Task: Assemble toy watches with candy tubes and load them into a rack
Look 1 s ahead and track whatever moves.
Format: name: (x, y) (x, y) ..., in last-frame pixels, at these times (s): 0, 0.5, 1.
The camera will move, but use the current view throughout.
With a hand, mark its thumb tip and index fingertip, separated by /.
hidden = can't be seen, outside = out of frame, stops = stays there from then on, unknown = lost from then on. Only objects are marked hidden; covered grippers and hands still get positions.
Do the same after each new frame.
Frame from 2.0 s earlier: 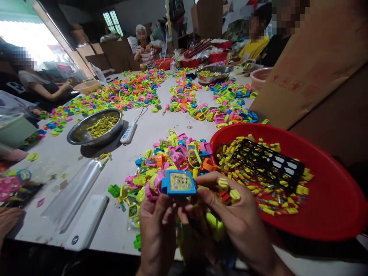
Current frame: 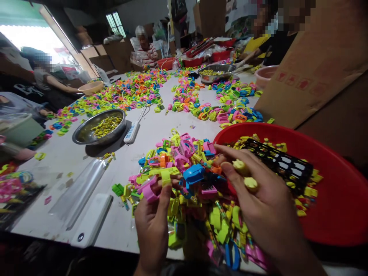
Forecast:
bunch of pink and yellow toy watches: (158, 182) (164, 196) (175, 206)
small bunch of yellow candy tubes: (244, 176) (218, 201) (217, 199)
left hand: (168, 183)/(172, 182) (175, 204)/(178, 194) (191, 217)/(187, 210)
right hand: (218, 164)/(209, 151) (196, 191)/(186, 183) (193, 188)/(190, 193)

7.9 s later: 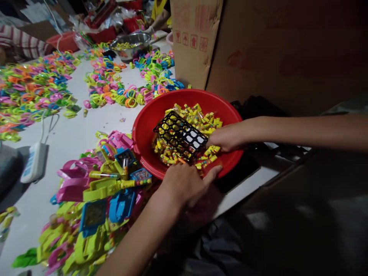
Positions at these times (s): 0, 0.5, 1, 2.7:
black plastic rack: (181, 134) (174, 138) (167, 142) (167, 142)
orange toy watch with candy tube: (182, 161) (183, 146) (70, 163) (64, 169)
large bunch of red- and yellow-capped candy tubes: hidden hidden (189, 146) (137, 212)
left hand: (214, 174)/(207, 174) (200, 185)/(211, 170) (71, 196)/(82, 168) (115, 265)/(113, 233)

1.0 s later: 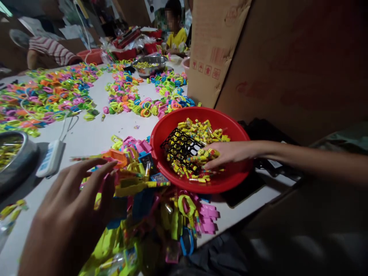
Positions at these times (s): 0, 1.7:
large bunch of red- and yellow-capped candy tubes: (205, 156) (167, 206)
left hand: (112, 187)/(121, 165) (149, 249)/(155, 218)
right hand: (202, 170)/(207, 167) (156, 210)/(147, 205)

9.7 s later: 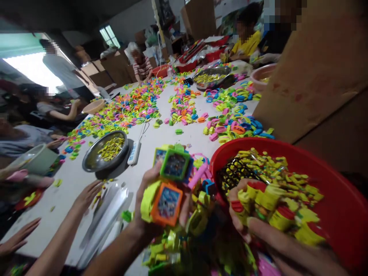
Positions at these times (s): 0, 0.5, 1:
large bunch of red- and yellow-capped candy tubes: (271, 209) (252, 218) (230, 229)
bunch of orange, green and pink toy watches: hidden (166, 256) (170, 264)

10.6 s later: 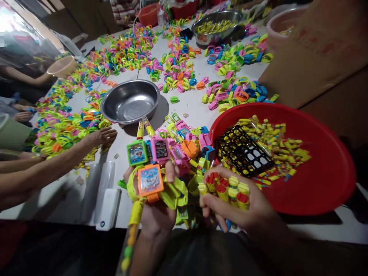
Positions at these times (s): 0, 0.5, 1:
large bunch of red- and yellow-capped candy tubes: (227, 189) (215, 201) (214, 198)
bunch of orange, green and pink toy watches: (151, 169) (154, 160) (162, 161)
left hand: (156, 163)/(157, 181) (150, 153)/(154, 176) (170, 177)/(161, 174)
right hand: (193, 198)/(199, 180) (186, 205)/(190, 190) (188, 210)/(189, 188)

